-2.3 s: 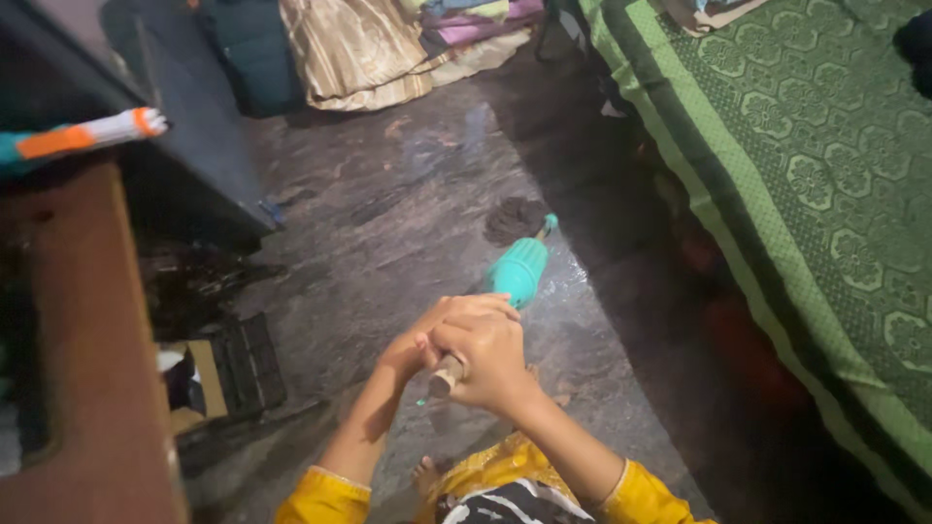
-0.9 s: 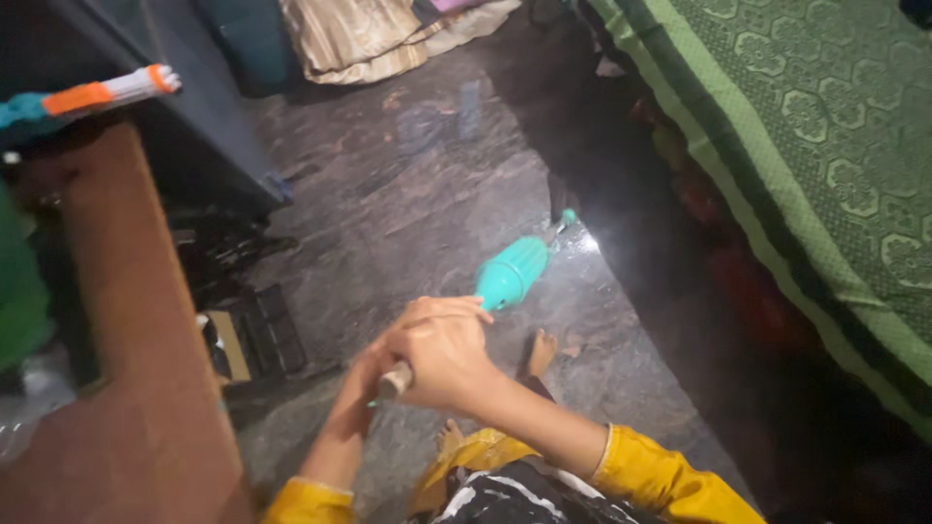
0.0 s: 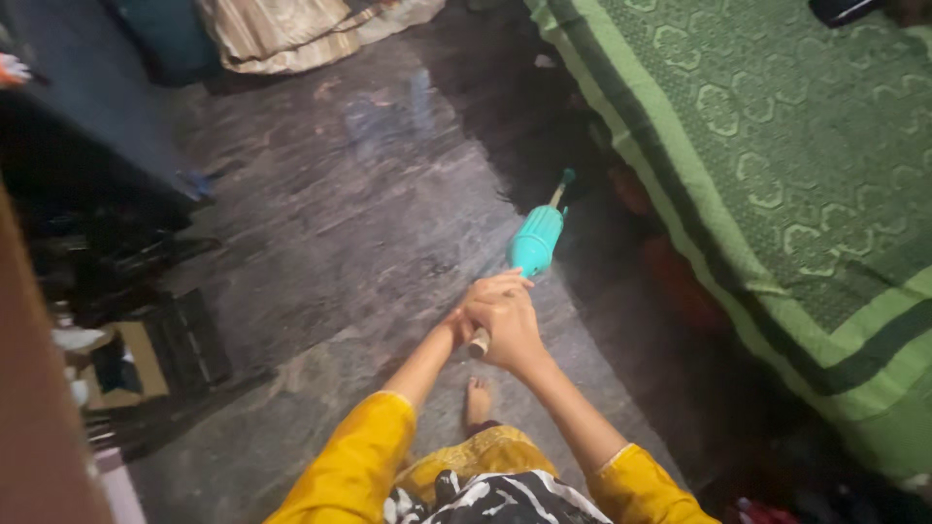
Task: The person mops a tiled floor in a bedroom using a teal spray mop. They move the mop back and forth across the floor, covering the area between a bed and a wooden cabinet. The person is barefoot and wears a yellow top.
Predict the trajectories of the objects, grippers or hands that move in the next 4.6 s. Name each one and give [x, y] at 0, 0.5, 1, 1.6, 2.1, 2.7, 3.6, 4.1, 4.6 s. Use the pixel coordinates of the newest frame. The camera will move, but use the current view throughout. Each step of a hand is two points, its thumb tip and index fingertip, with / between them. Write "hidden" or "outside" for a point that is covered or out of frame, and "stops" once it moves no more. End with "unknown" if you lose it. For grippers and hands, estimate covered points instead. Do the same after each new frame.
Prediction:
mop with teal wringer: [537, 240] [541, 229] [487, 437] [502, 311] [502, 186] [547, 404] [512, 322] [465, 258] [521, 423]
left hand: [511, 320]/[525, 301] [519, 297]/[530, 282] [487, 499]/[493, 478] [548, 402]/[551, 387] [534, 255]/[533, 254] [631, 494]/[621, 475] [606, 400]/[603, 387] [544, 308]/[528, 309] [643, 486]/[624, 476]
right hand: [463, 324]/[473, 323] [468, 304]/[481, 304] outside [515, 467]/[533, 451] [500, 257]/[513, 271] outside [618, 462]/[608, 450] [516, 338]/[522, 350] outside

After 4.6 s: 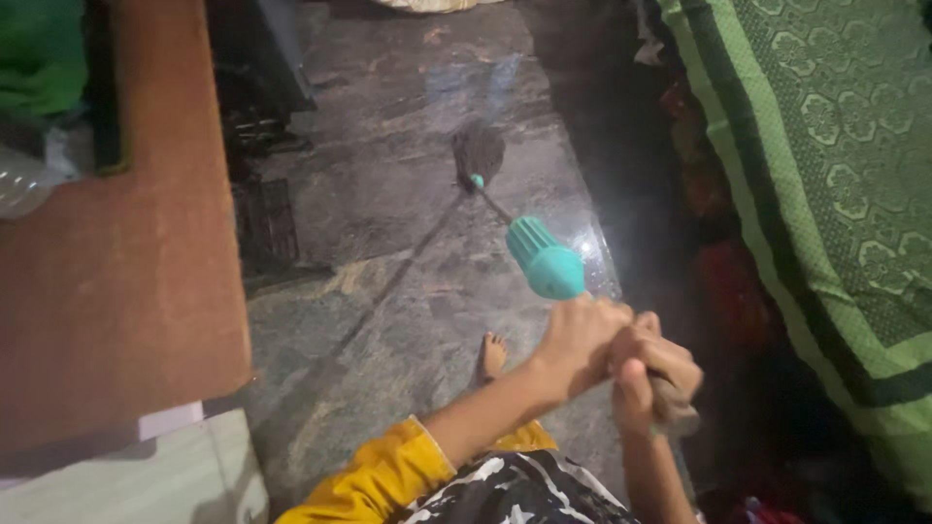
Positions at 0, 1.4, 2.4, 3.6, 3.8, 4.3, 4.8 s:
mop with teal wringer: [545, 259] [449, 154] [490, 361] [445, 293] [495, 350] [514, 354] [430, 265]
left hand: [633, 340]/[618, 334] [513, 213]/[507, 211] [647, 443]/[630, 420] [584, 336]/[561, 342] [641, 421]/[640, 384] [664, 394]/[661, 378] [548, 287]/[540, 269]
right hand: [631, 364]/[622, 372] [506, 204]/[502, 219] [696, 474]/[679, 486] [581, 345]/[581, 366] [710, 426]/[708, 445] [746, 413]/[726, 427] [570, 272]/[573, 295]

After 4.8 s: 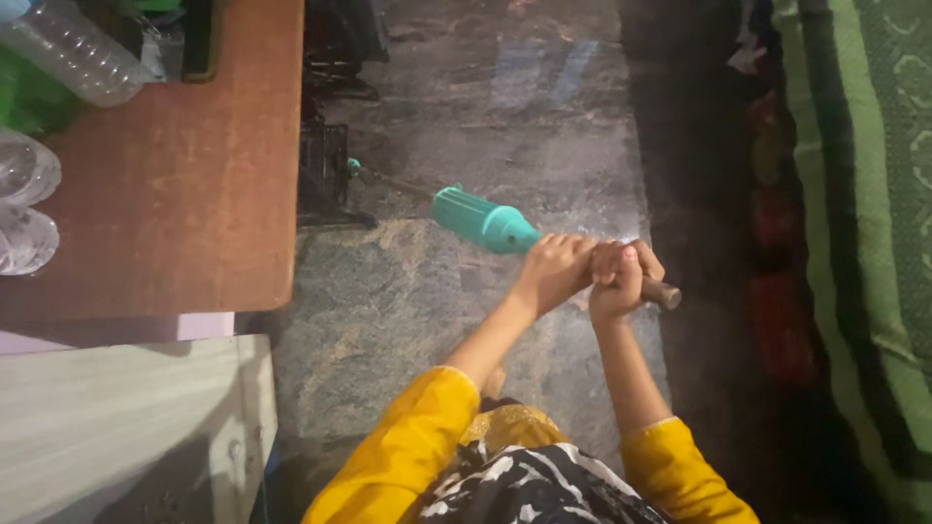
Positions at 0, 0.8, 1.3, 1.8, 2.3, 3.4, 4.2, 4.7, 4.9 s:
mop with teal wringer: [481, 220] [575, 333] [582, 400] [475, 357] [391, 313] [554, 464] [362, 416] [419, 475] [513, 497]
left hand: [596, 264]/[592, 244] [762, 451]/[766, 401] outside/[803, 490] [658, 426]/[653, 383] [514, 356]/[501, 329] [810, 522]/[797, 458] [504, 431]/[489, 402] [599, 494]/[575, 453] outside/[734, 496]
right hand: [629, 249]/[626, 274] [889, 450]/[849, 477] outside [715, 411]/[695, 433] [533, 331]/[523, 351] outside [518, 426]/[516, 448] [617, 488]/[613, 520] outside

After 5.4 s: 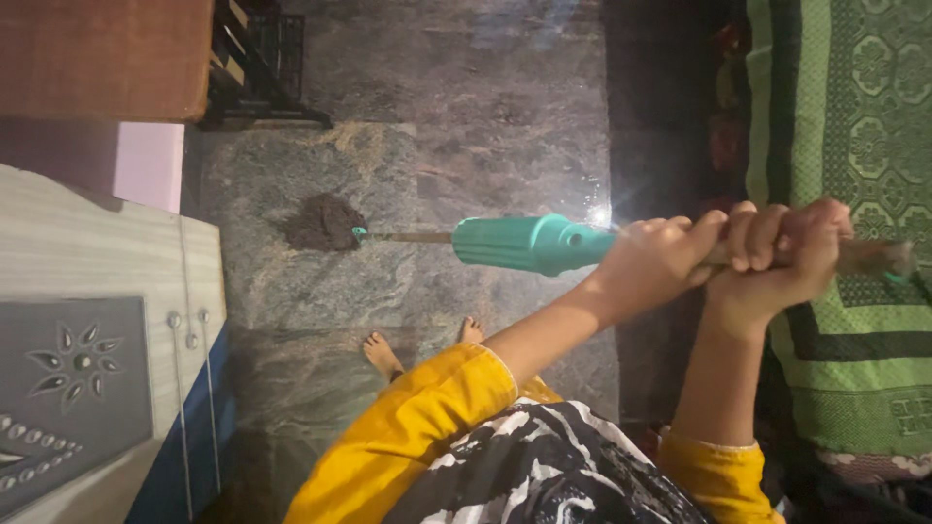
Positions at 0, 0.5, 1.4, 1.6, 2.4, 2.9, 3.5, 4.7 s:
mop with teal wringer: [523, 243] [454, 217] [374, 200] [461, 218] [484, 160] [425, 38] [488, 172] [515, 76]
left hand: [718, 266]/[718, 223] [615, 239]/[604, 217] [489, 276]/[454, 263] [580, 312]/[552, 291] [527, 273]/[521, 263] [432, 130]/[437, 120] [525, 293]/[522, 278] [501, 172]/[503, 169]
right hand: [834, 216]/[792, 253] [695, 199]/[666, 230] [458, 275]/[462, 289] [557, 309]/[545, 305] [512, 265]/[513, 288] [393, 124]/[404, 131] [514, 269]/[506, 283] [465, 149]/[477, 159]

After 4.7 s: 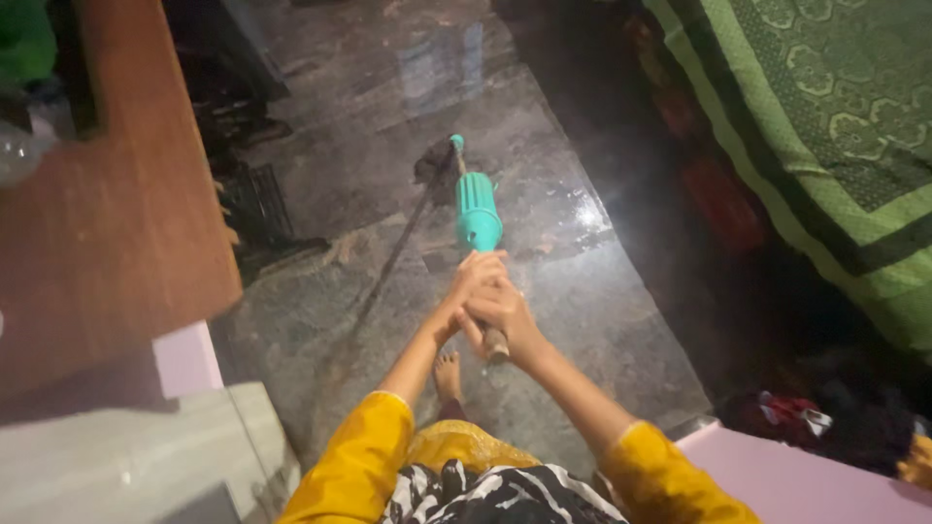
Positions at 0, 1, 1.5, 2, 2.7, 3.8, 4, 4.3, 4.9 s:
mop with teal wringer: [478, 211] [546, 372] [590, 446] [591, 250] [617, 201] [642, 284] [648, 218] [658, 162] [602, 277]
left hand: [501, 290]/[502, 284] [559, 505]/[563, 485] outside/[589, 519] [576, 343]/[580, 341] [617, 299]/[623, 300] [609, 403]/[619, 391] [610, 308]/[611, 304] [622, 246]/[631, 240] [563, 379]/[576, 359]
right hand: [461, 313]/[476, 319] outside outside [546, 339]/[562, 360] [595, 274]/[599, 296] [587, 393]/[605, 407] [583, 289]/[602, 305] [604, 220]/[618, 233] [534, 353]/[542, 381]

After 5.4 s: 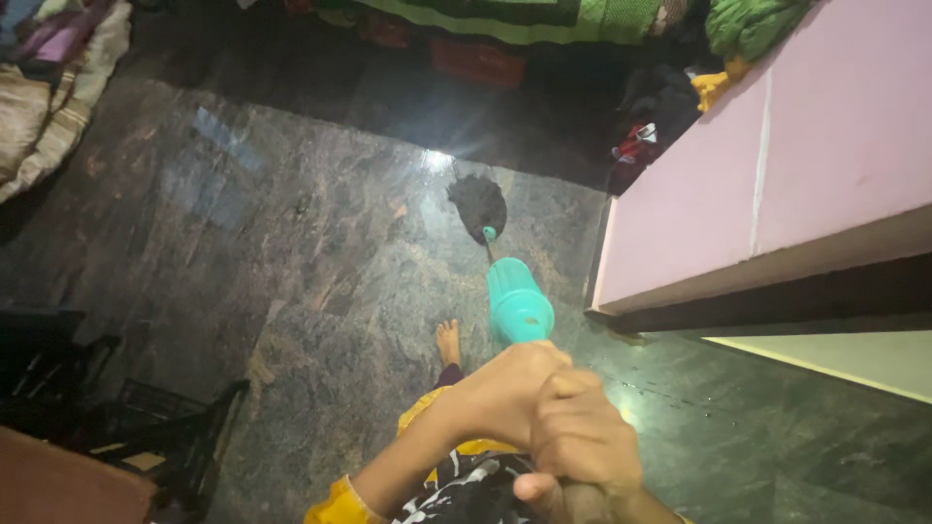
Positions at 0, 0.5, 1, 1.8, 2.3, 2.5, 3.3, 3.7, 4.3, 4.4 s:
mop with teal wringer: [518, 301] [458, 149] [415, 72] [468, 297] [481, 205] [476, 138] [471, 67] [431, 185] [353, 304] [357, 295]
left hand: [575, 443]/[568, 405] [503, 278]/[514, 253] [445, 155]/[448, 139] [478, 442]/[483, 413] [496, 330]/[497, 307] [484, 249]/[483, 235] [474, 146]/[480, 143] [442, 279]/[452, 258] [343, 439]/[352, 403] [339, 423]/[347, 389]
right hand: [512, 479]/[551, 471] [446, 257]/[472, 272] [398, 145]/[409, 159] [393, 433]/[431, 461] [425, 325]/[456, 336] [418, 227]/[444, 245] [422, 132]/[429, 141] [374, 266]/[379, 280] [211, 415]/[252, 441] [210, 402]/[255, 421]

